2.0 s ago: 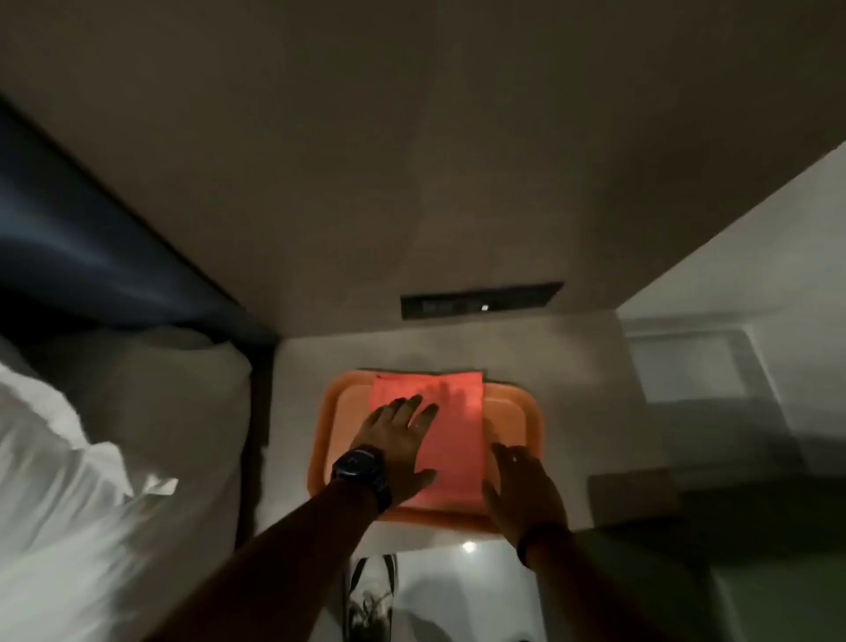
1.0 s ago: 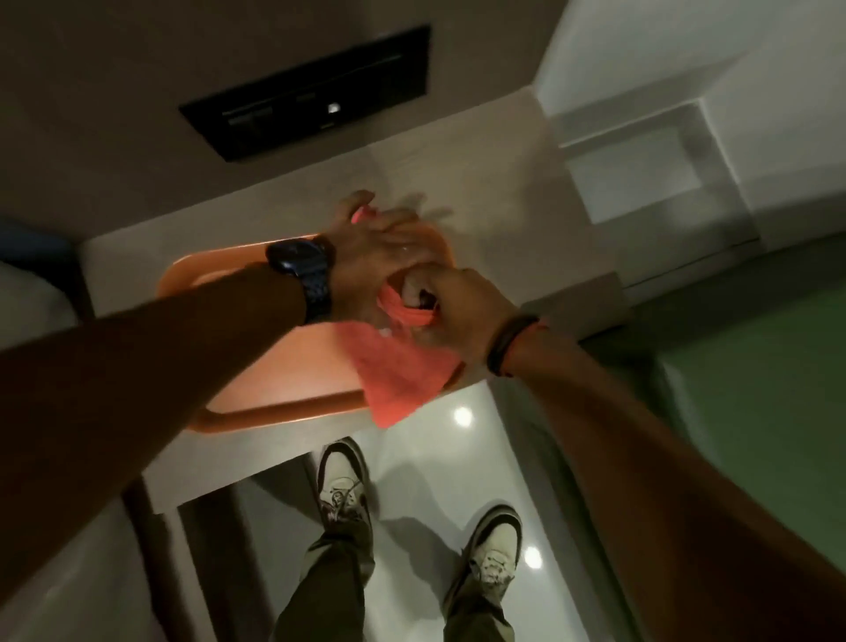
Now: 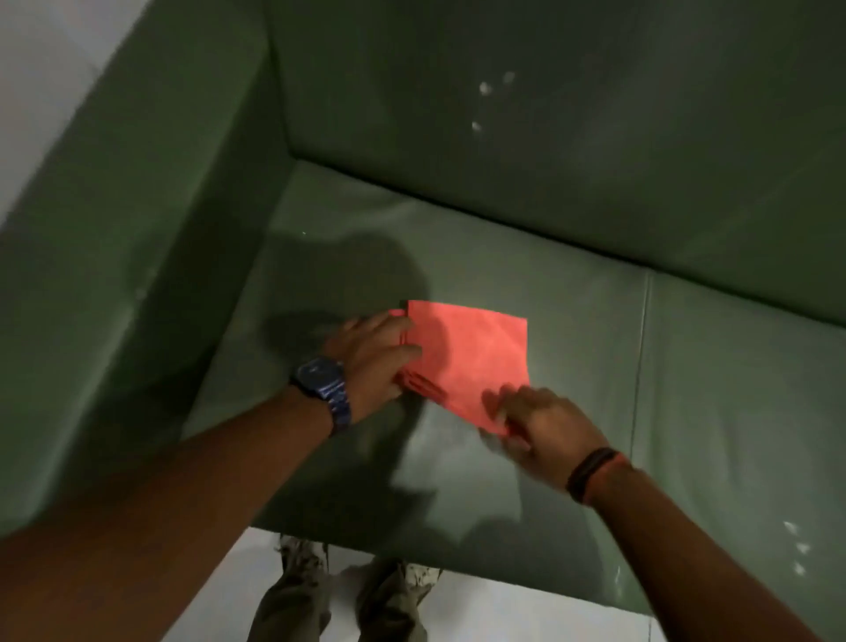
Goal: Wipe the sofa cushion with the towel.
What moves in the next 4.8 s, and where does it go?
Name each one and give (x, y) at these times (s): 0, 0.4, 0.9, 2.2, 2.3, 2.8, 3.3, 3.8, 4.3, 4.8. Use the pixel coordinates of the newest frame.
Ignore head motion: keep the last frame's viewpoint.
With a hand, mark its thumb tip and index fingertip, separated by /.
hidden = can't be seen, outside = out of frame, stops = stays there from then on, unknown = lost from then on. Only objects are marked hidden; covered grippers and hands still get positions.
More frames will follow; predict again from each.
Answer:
coral-red folded towel: (465, 360) (451, 377) (458, 390) (501, 323) (565, 197) (566, 65) (505, 89) (503, 89) (535, 137) outside
left hand: (400, 394)/(416, 342) (366, 442)/(352, 314) (368, 443)/(353, 315) (500, 277)/(493, 257) (552, 155)/(537, 139) (425, 81)/outside (447, 55)/outside (433, 91)/outside (483, 72)/(479, 61) outside
right hand: (498, 434)/(490, 408) (425, 379)/(454, 340) (435, 395)/(459, 349) (533, 308)/(542, 298) (611, 180)/(617, 170) (482, 53)/outside (438, 93)/(471, 23) (442, 93)/(474, 21) (576, 99)/(572, 103) outside

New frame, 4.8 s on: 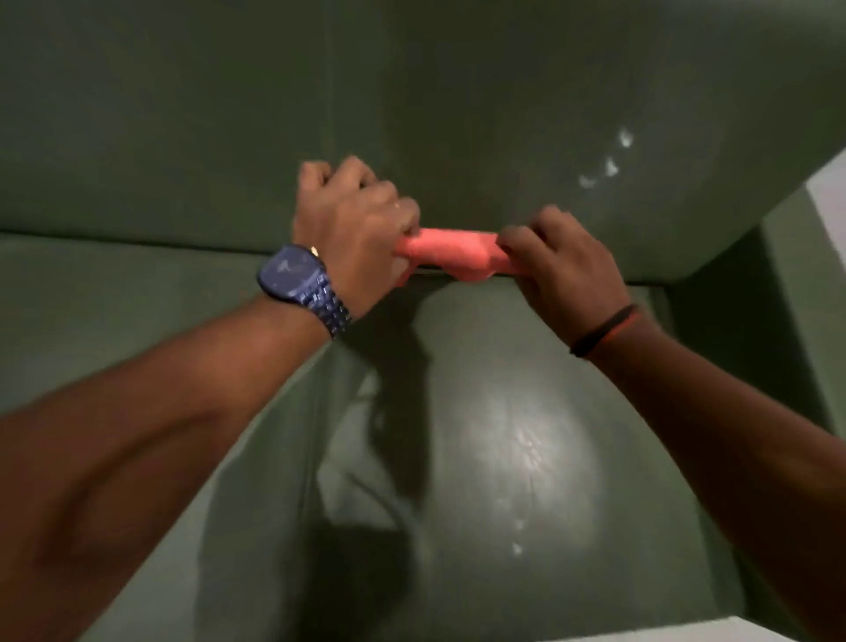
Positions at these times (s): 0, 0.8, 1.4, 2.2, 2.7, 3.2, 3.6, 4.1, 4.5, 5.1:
coral-red folded towel: (459, 253) (488, 502) (536, 474) (495, 482) (651, 319) (625, 119) (613, 146) (567, 174) (552, 171) outside
right hand: (519, 255)/(514, 238) (453, 525)/(462, 463) (500, 488)/(518, 434) (536, 554)/(535, 545) (719, 249)/(709, 241) (580, 96)/(653, 84) (595, 110)/(648, 129) (522, 149)/(601, 153) (539, 154)/(619, 82) (31, 127)/outside

